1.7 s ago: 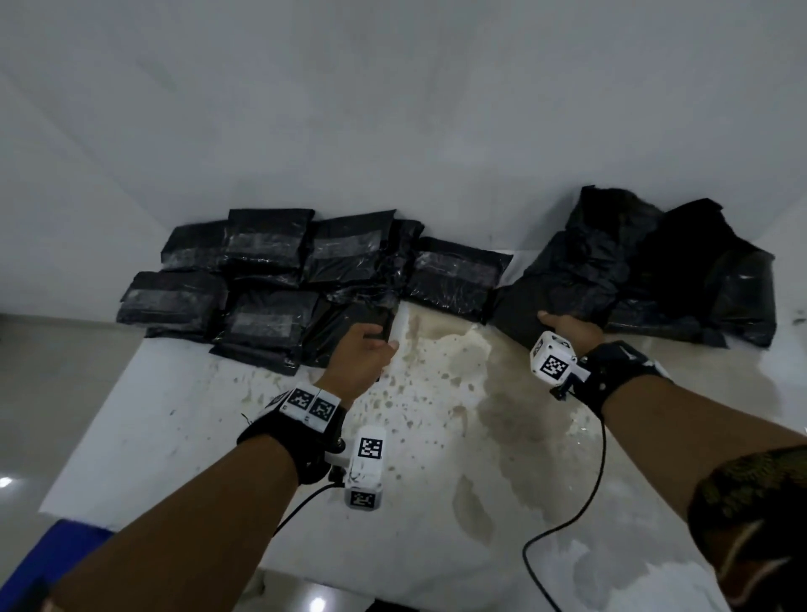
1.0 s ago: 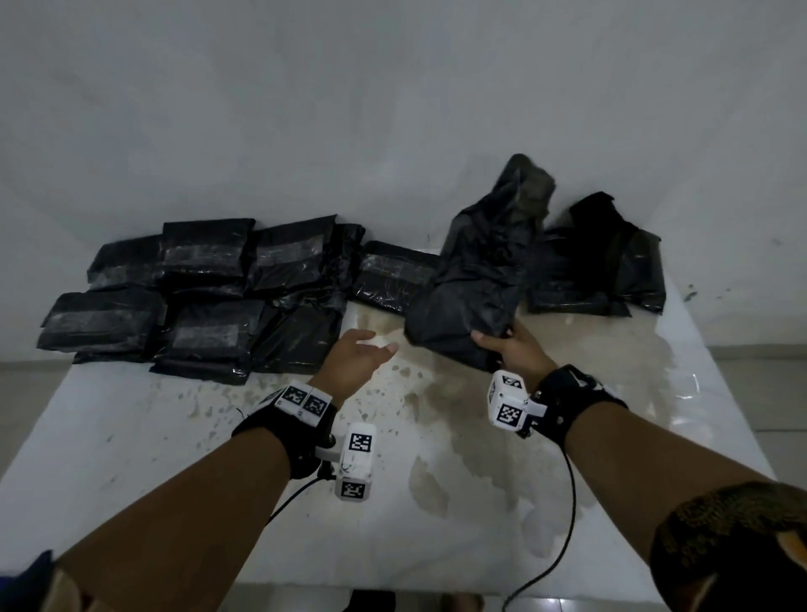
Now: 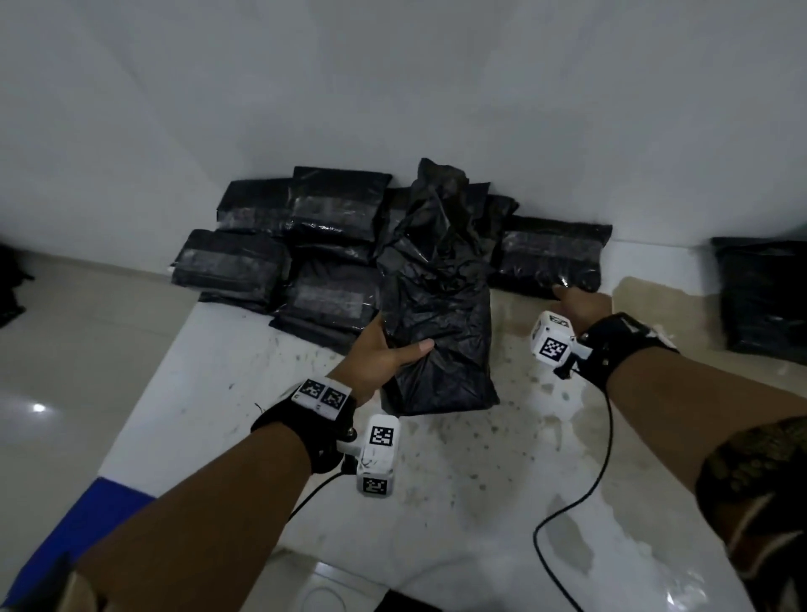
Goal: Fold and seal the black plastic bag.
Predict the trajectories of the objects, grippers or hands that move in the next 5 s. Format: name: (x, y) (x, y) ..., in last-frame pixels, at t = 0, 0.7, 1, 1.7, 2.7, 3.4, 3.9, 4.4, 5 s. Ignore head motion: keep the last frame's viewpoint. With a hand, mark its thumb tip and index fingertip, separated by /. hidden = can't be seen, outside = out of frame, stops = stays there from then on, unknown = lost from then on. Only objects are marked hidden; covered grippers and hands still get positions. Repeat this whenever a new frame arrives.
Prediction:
matte black plastic bag: (436, 309) (467, 409) (454, 482) (442, 484) (445, 460) (441, 487) (442, 477) (442, 479) (440, 500)
left hand: (432, 339)/(418, 304) (463, 437)/(453, 409) (446, 498)/(436, 464) (413, 396)/(415, 389) (402, 355)/(403, 357) (429, 410)/(423, 403) (400, 395)/(393, 401) (407, 401)/(411, 386) (397, 402)/(403, 402)
right hand: (552, 287)/(561, 299) (479, 441)/(477, 425) (461, 504)/(473, 487) (477, 422)/(469, 402) (522, 341)/(539, 341) (470, 405)/(478, 419) (491, 386)/(499, 408) (489, 413)/(490, 403) (524, 432)/(514, 429)

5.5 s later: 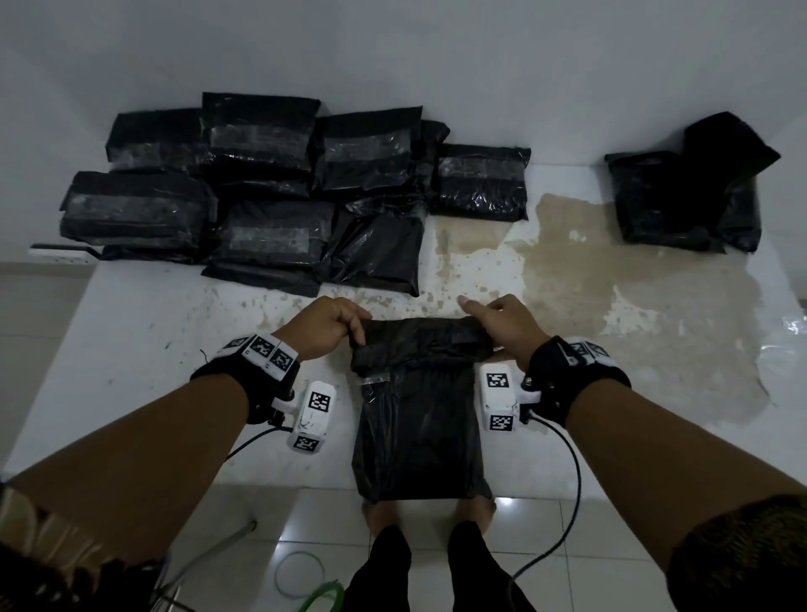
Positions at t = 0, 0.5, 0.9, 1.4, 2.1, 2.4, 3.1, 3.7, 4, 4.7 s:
left hand: (338, 336)/(360, 346) (378, 359)/(370, 351) (385, 361)/(364, 343) (373, 379)/(348, 345) (350, 341)/(347, 329) (395, 351)/(394, 332) (422, 393)/(426, 368) (420, 403)/(442, 362) (443, 419)/(447, 364) (415, 386)/(388, 341)
right hand: (457, 302)/(478, 326) (457, 353)/(476, 350) (479, 355)/(477, 336) (423, 367)/(454, 323) (423, 367)/(455, 329) (423, 366)/(456, 330) (477, 308)/(479, 308) (472, 368)/(488, 378) (480, 350)/(500, 386) (436, 387)/(443, 340)

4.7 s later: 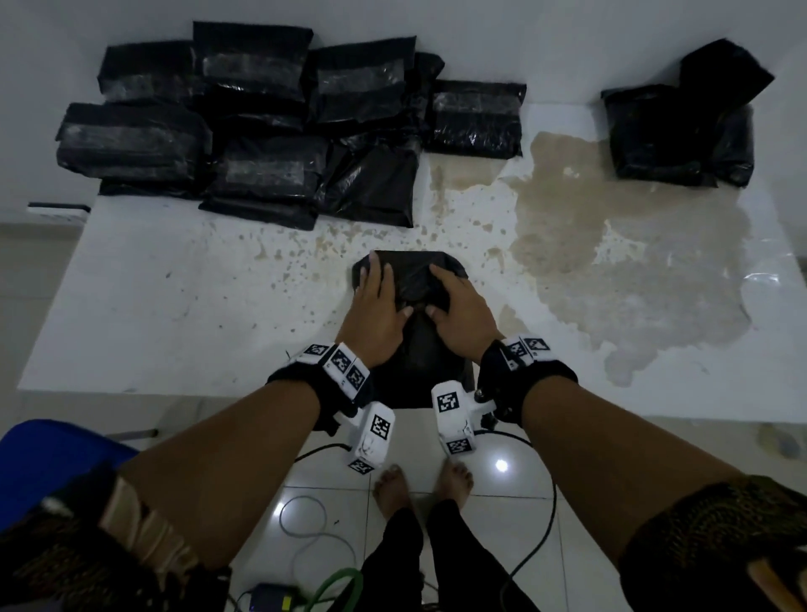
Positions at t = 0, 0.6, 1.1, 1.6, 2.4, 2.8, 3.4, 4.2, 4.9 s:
matte black plastic bag: (411, 328) (414, 330) (411, 328) (409, 330) (426, 330) (426, 321) (422, 310) stops
left hand: (408, 306)/(383, 264) (408, 318)/(367, 271) (357, 260)/(325, 264) (353, 259)/(360, 259) (457, 320)/(439, 292) (484, 340)/(441, 295) (489, 341)/(441, 298) (491, 334)/(446, 294) (485, 334)/(442, 295)
right hand: (429, 308)/(436, 264) (432, 309)/(441, 288) (462, 264)/(482, 250) (466, 257)/(453, 256) (491, 287)/(514, 263) (641, 331)/(649, 311) (801, 377)/outside (802, 392)/outside outside

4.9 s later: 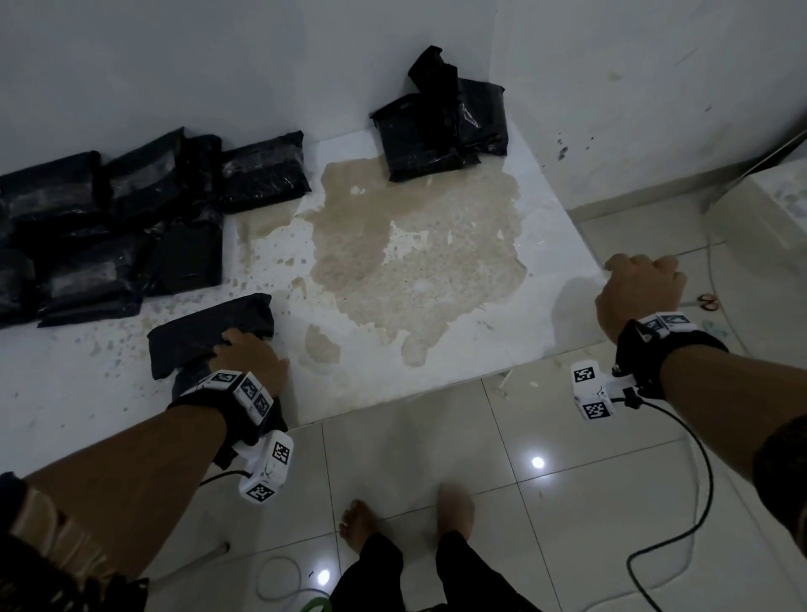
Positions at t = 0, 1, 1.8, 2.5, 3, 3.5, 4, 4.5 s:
matte black plastic bag: (214, 353) (214, 353) (218, 368) (224, 376) stops
clear tape strip: hidden hidden hidden (123, 242) (129, 293) (163, 332) (170, 342) (180, 343)
left hand: (285, 358)/(237, 336) (258, 354)/(242, 346) (234, 373)/(231, 353) (149, 278)/(144, 268) (101, 315)/(92, 313) (141, 349)/(135, 346) (150, 353)/(128, 350) (157, 354)/(136, 352)
right hand: (617, 296)/(621, 280) (568, 233)/(556, 233) (227, 245)/(237, 237) (118, 202)/(125, 191) (196, 270)/(211, 246) (231, 309)/(234, 309) (231, 316)/(249, 324) (243, 317)/(259, 323)

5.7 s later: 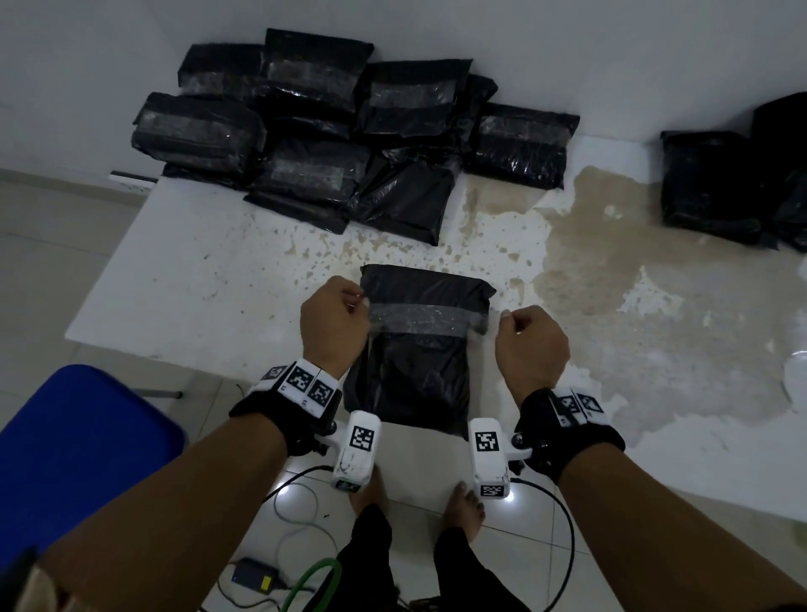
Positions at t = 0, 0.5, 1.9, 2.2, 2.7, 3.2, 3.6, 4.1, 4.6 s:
matte black plastic bag: (419, 350) (421, 348) (419, 348) (419, 347) (428, 346) (431, 350) (472, 314) (505, 217) (499, 201)
clear tape strip: (425, 319) (423, 319) (424, 320) (426, 320) (426, 319) (424, 322) (466, 278) (509, 194) (503, 186)
left hand: (364, 300)/(361, 294) (378, 314)/(378, 313) (369, 273)/(367, 276) (367, 268)/(358, 282) (387, 310)/(362, 349) (432, 373)/(384, 373) (462, 326)/(431, 327) (456, 243)/(437, 242) (463, 184)/(453, 195)
right hand: (509, 309)/(509, 319) (469, 325)/(465, 325) (487, 289)/(484, 296) (489, 277)/(495, 303) (439, 332)/(457, 353) (433, 363)/(447, 372) (481, 332)/(478, 337) (519, 234)/(520, 249) (527, 219)/(544, 245)

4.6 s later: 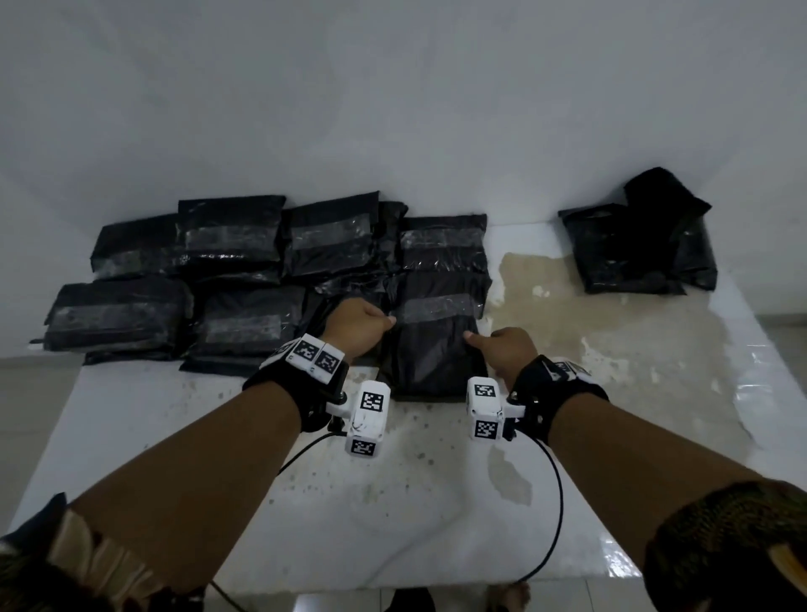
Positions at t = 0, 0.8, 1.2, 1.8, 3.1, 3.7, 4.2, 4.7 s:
matte black plastic bag: (436, 332) (448, 314) stops
glossy black plastic bag: (627, 242) (627, 242) (627, 242) (626, 238) (453, 331) (418, 353) (392, 427) (358, 446)
left hand: (399, 316)/(392, 332) (585, 277)/(583, 288) (584, 270)/(582, 277) (549, 260)/(543, 270) (443, 332)/(420, 291) (397, 389)/(386, 362) (334, 426)/(345, 429) (305, 420)/(315, 426)
right hand: (467, 329)/(489, 350) (665, 267)/(675, 271) (679, 251)/(703, 248) (694, 212)/(685, 225) (499, 241)/(482, 256) (470, 381)/(463, 363) (435, 453)/(425, 432) (360, 390)/(358, 367)

